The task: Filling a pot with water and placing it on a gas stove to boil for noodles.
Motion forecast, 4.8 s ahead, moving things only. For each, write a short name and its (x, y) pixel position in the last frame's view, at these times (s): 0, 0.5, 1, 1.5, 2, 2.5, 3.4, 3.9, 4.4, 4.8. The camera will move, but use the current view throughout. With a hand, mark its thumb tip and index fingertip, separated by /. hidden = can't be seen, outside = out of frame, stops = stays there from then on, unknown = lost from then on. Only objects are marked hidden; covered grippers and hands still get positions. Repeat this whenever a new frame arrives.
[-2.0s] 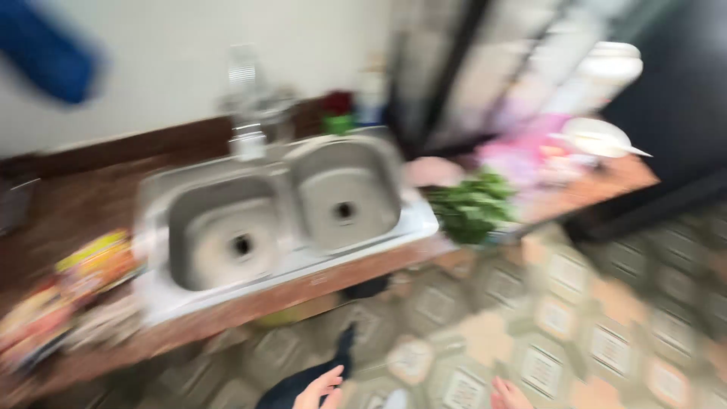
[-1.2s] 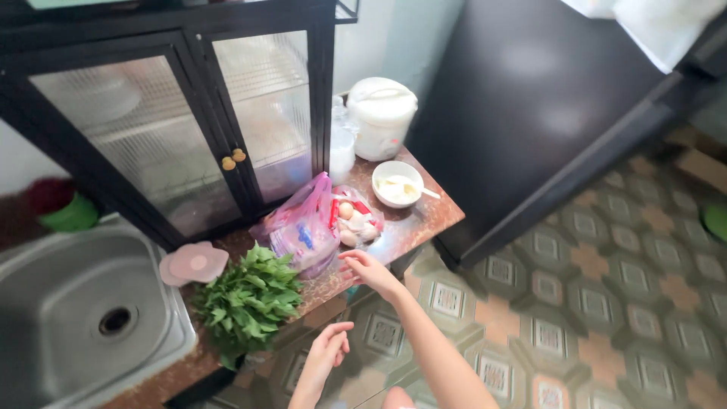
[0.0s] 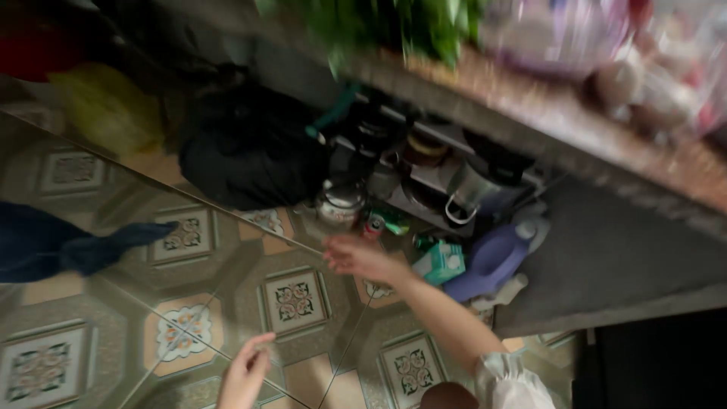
black-sided steel pot with two handles: (496, 155) (496, 155) (469, 166) (473, 171) (479, 179) (476, 209) hidden hidden hidden hidden
left hand: (272, 352)/(277, 338) (306, 304)/(311, 294) (319, 298)/(324, 289) (322, 300)/(326, 291) (324, 299)/(329, 288) (321, 308)/(326, 294) outside/(21, 330) unknown
right hand: (334, 245)/(322, 249) (477, 188)/(467, 184) (486, 173)/(482, 169) (498, 178)/(493, 170) (496, 204)/(487, 197) (507, 237)/(492, 231) (282, 357)/(182, 336) unknown

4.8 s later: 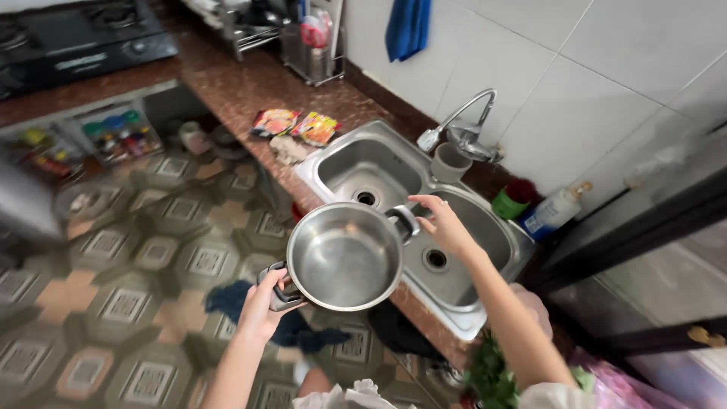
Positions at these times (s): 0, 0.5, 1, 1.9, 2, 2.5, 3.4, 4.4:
black-sided steel pot with two handles: (344, 258) (353, 182) (390, 173) (395, 184) (396, 188) (391, 199) stops
chrome faucet lever: (471, 145) (455, 137) (445, 125) (453, 119) stops
left hand: (281, 271)/(279, 286) (317, 174)/(314, 180) (354, 164)/(353, 168) (362, 175)/(359, 178) (361, 178)/(358, 181) (356, 191)/(353, 194) stops
right hand: (421, 229)/(410, 210) (441, 140)/(453, 122) (454, 131)/(449, 123) (432, 199)/(453, 206) (422, 199)/(441, 208) (408, 219)/(429, 214) stops

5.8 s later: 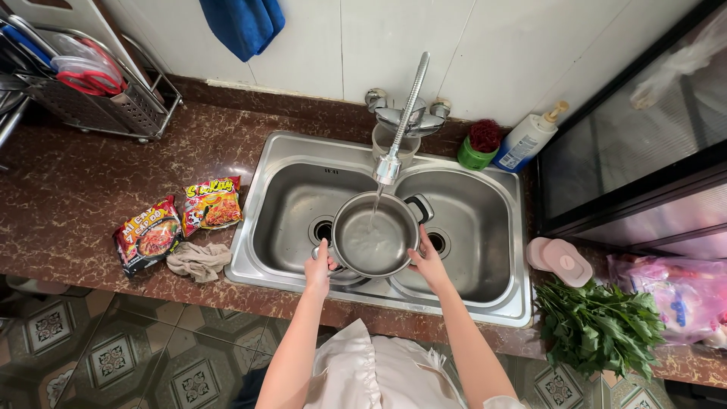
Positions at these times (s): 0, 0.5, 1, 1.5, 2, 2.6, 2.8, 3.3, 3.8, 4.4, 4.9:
right hand: (410, 250)/(423, 225) (411, 249)/(424, 226) (411, 248)/(425, 224) (412, 248)/(426, 224) (416, 250)/(427, 228) (414, 244)/(425, 219) (418, 200)/(431, 173) (417, 138)/(412, 101) (416, 143)/(410, 105) (416, 144)/(411, 108) (429, 184)/(444, 161)

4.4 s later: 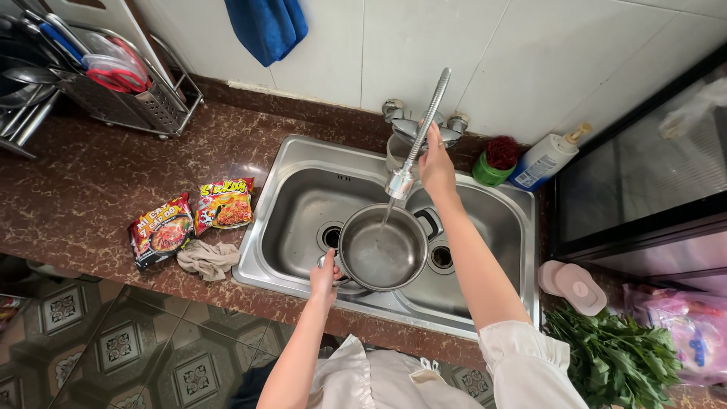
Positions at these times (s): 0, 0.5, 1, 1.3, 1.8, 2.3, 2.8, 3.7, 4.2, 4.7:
black-sided steel pot with two handles: (383, 248) (386, 253) (360, 266) (249, 292) (5, 334) outside (35, 217) (16, 227) hidden hidden
left hand: (331, 250)/(333, 262) (336, 251)/(337, 263) (308, 268)/(313, 278) (209, 304)/(218, 315) outside outside (15, 236)/(21, 239) unknown
right hand: (427, 161)/(425, 124) (436, 201)/(454, 179) (419, 230)/(420, 232) (324, 231)/(329, 233) (126, 247)/(138, 248) (82, 200)/(96, 199) (133, 189)/(144, 190) (305, 289)/(313, 290) outside outside

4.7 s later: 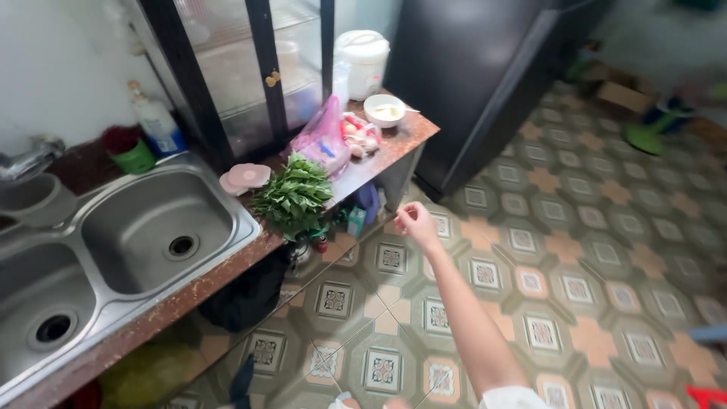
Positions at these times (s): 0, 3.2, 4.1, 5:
steel pot lid with black knob: hidden (372, 263) outside outside
left hand: (269, 396)/(273, 397) (372, 334)/(368, 325) outside outside
right hand: (398, 211)/(401, 213) (372, 258)/(369, 247) outside outside

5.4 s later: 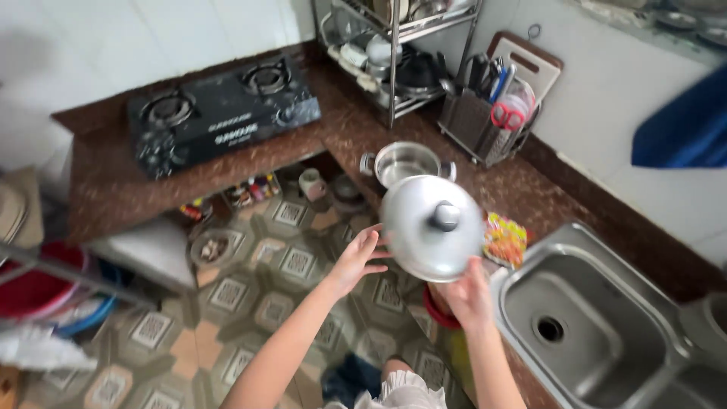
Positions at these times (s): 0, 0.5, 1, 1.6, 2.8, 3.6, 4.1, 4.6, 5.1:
black-sided steel pot with two handles: (407, 166) (407, 166) (407, 166) (406, 172) (332, 104) (244, 48) (242, 51) (242, 46) (248, 48)
steel pot lid with black knob: (434, 227) (425, 183) (412, 177) (408, 179) (339, 116) (256, 62) (254, 66) (253, 61) (259, 62)
left hand: (372, 235)/(381, 229) (369, 174)/(364, 171) (362, 173)/(361, 175) (365, 170)/(367, 179) (289, 111)/(296, 125) (211, 59)/(219, 69) (211, 64)/(219, 73) stops
right hand: (471, 261)/(459, 254) (447, 192)/(445, 192) (437, 187)/(433, 186) (428, 190)/(449, 186) (380, 100)/(386, 105) (287, 51)/(296, 51) (285, 51)/(295, 52) (285, 49)/(288, 45) (294, 52)/(306, 45)

